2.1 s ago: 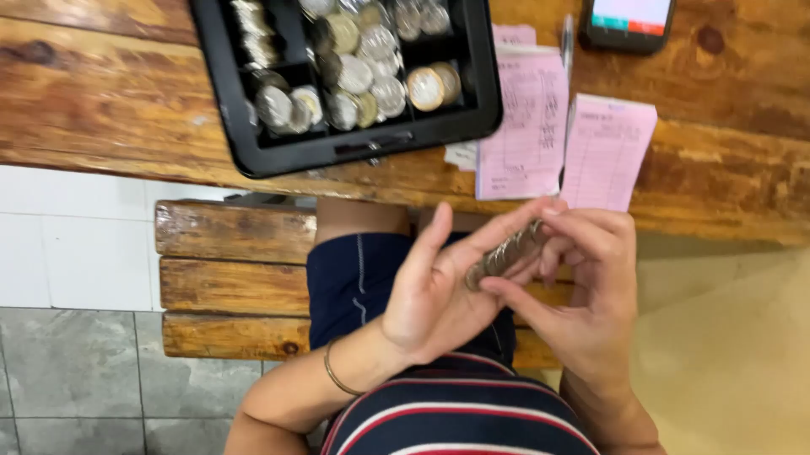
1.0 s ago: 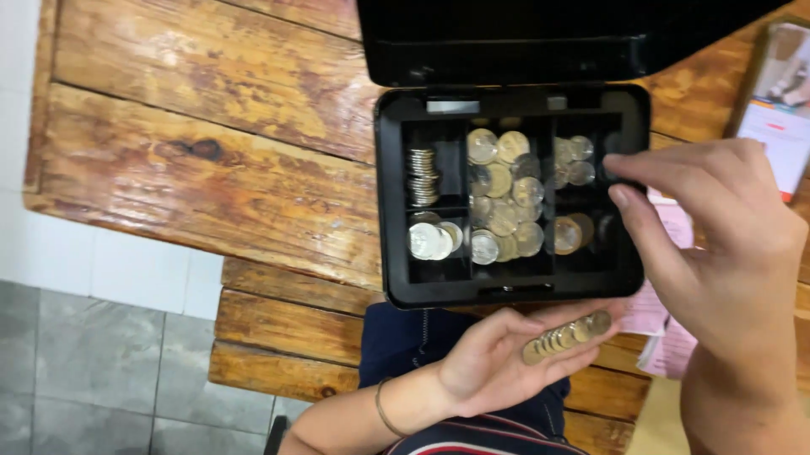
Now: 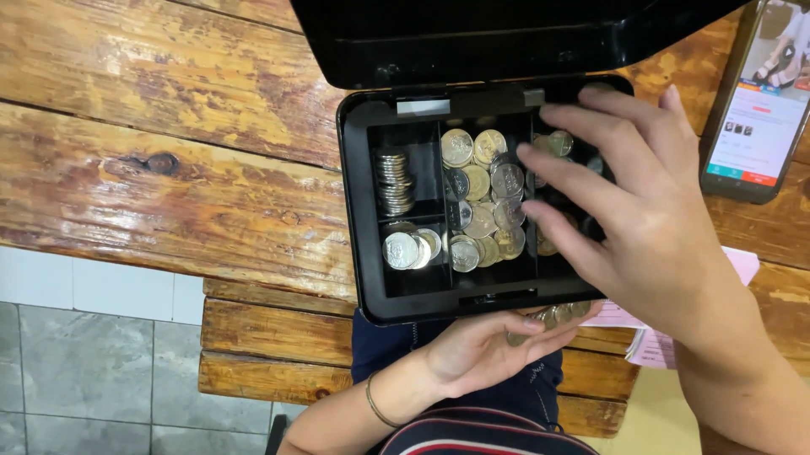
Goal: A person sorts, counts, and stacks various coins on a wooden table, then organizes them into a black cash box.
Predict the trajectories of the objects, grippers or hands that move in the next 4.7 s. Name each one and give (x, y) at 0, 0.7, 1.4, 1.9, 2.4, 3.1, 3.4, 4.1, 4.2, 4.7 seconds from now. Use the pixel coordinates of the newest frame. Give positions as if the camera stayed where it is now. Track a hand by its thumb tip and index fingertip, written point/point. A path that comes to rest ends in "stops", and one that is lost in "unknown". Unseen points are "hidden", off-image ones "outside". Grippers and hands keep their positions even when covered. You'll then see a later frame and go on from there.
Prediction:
left hand: (543, 327)/(586, 324) (537, 327)/(535, 339) (544, 330)/(588, 320) (545, 326)/(582, 326) (547, 327)/(582, 331) (550, 327)/(582, 334) (550, 328)/(596, 327) (550, 333)/(575, 301) (549, 326)/(587, 315) (551, 328)/(599, 312)
right hand: (527, 198)/(528, 157) (520, 175)/(459, 147) (542, 171)/(490, 153) (542, 238)/(492, 237) (598, 205)/(503, 216) (590, 178)/(524, 195) (591, 175)/(510, 177) (560, 198)/(487, 206) (509, 230)/(468, 219) (583, 179)/(532, 193)

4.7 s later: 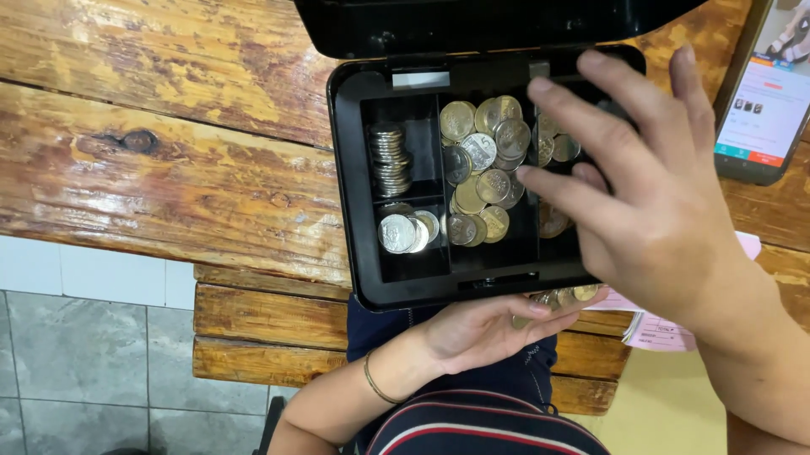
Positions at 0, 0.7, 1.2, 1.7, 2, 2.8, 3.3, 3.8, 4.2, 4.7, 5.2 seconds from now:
stack of coins: (557, 301) (555, 299) (559, 300) (534, 302) (533, 306) (529, 309) (556, 303) (584, 318) (611, 359) (641, 397) (629, 388)
left hand: (548, 311)/(596, 295) (544, 312)/(592, 300) (547, 314)/(597, 304) (544, 315)/(576, 279) (546, 312)/(566, 308) (550, 309)/(567, 271) (549, 311)/(601, 286) (563, 313)/(615, 276) (561, 347)/(633, 301) (582, 396)/(660, 325) (572, 380)/(653, 324)
right hand: (586, 157)/(532, 172) (619, 128)/(554, 112) (593, 144)/(544, 157) (526, 200)/(467, 161) (531, 207)/(482, 185) (513, 261)/(475, 240) (751, 225)/(728, 207) (688, 314)/(675, 299) (685, 361)/(674, 346) (679, 400)/(649, 386) (664, 402)/(615, 391)

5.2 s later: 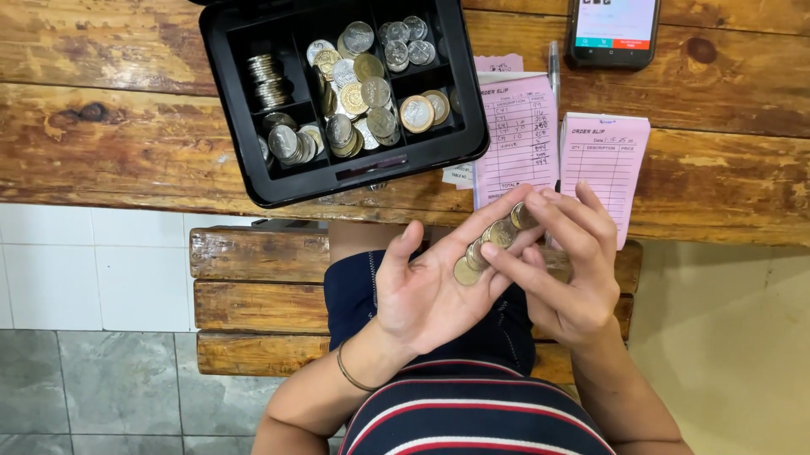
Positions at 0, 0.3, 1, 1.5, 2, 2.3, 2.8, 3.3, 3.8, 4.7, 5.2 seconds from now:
stack of coins: (495, 241) (494, 236) (463, 222) (451, 212) (507, 191) (535, 181) (491, 254) (499, 258) (441, 158) (287, 64) (286, 63)
left hand: (419, 223)/(525, 193) (418, 217)/(525, 187) (422, 211)/(495, 170) (435, 235)/(466, 178) (438, 196)/(477, 164) (472, 206)/(486, 182) (517, 310)/(466, 316) (527, 312)/(473, 309) (340, 207)/(350, 199) (265, 128)/(247, 97) (125, 102)/(125, 81)
right hand: (528, 248)/(485, 248) (522, 267)/(469, 264) (452, 264)/(472, 214) (455, 230)/(456, 196) (459, 206)/(451, 194) (536, 192)/(551, 164) (502, 258)/(484, 235) (509, 265)/(495, 240) (451, 181)/(447, 134) (299, 80)/(276, 54) (301, 84)/(298, 64)

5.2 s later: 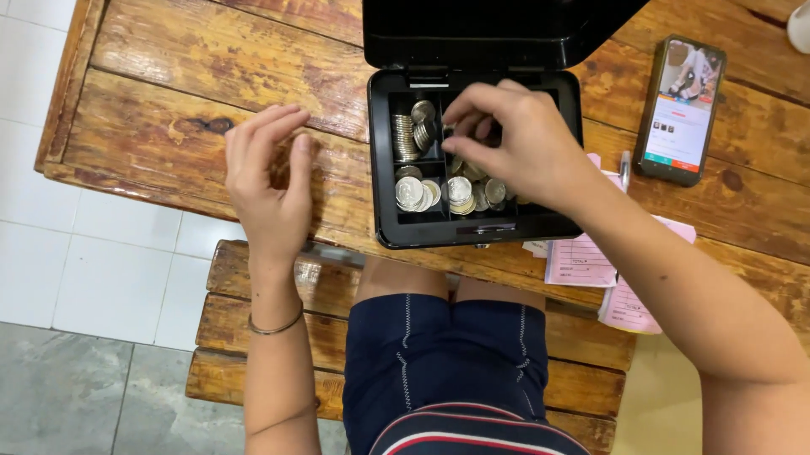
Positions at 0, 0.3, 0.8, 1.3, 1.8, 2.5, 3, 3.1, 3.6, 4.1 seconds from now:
left hand: (302, 134)/(307, 116) (304, 132)/(310, 120) (321, 125)/(324, 115) (323, 126)/(323, 117) (314, 135)/(312, 127) stops
right hand: (445, 147)/(449, 131) (479, 140)/(459, 119) outside/(665, 88) (522, 132)/(524, 123) (470, 203)/(466, 179) (464, 210)/(454, 181) (471, 204)/(454, 177) (472, 205)/(455, 178) (476, 190)/(456, 173) (474, 208)/(465, 189)

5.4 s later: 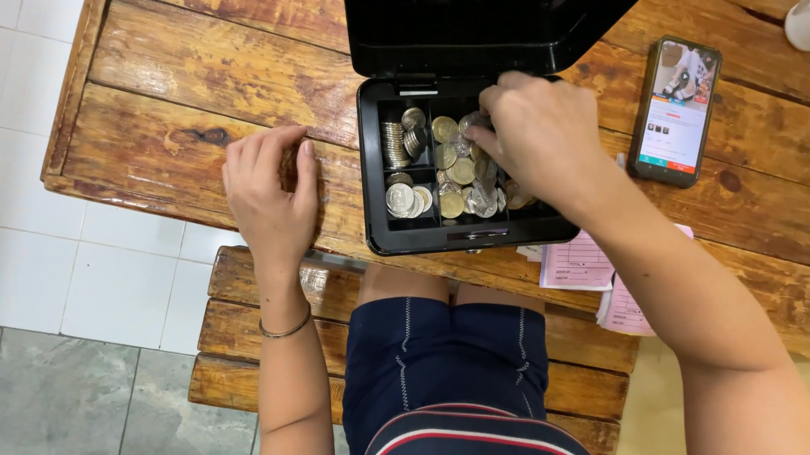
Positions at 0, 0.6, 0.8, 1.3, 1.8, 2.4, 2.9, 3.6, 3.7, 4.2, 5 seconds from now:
handful of loose coins: (473, 128) (492, 116) (504, 120) hidden hidden hidden (473, 131) (484, 145) (486, 147) (518, 148) hidden
right hand: (468, 133)/(500, 120) (502, 113)/(487, 119) (521, 115)/(506, 127) (498, 107)/(555, 143) (477, 173)/(455, 152) (484, 165)/(455, 158) (475, 138)/(479, 135) (482, 167)/(486, 162) (490, 156)/(491, 147) (530, 160)/(508, 127) (488, 171)/(518, 180)

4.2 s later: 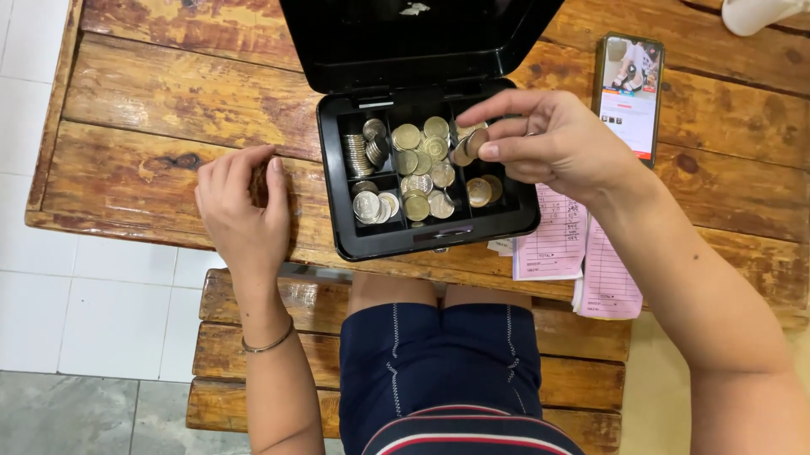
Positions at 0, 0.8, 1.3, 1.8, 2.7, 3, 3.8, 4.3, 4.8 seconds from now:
handful of loose coins: (471, 144) hidden hidden (437, 177) hidden hidden (548, 153) hidden hidden
right hand: (482, 155)/(460, 126) (441, 168)/(470, 174) (452, 196)/(444, 155) (442, 182)/(450, 172) (450, 209)/(434, 190) (458, 202)/(434, 192) (505, 114)/(521, 157) (455, 174)/(467, 173) (452, 178)/(443, 156)

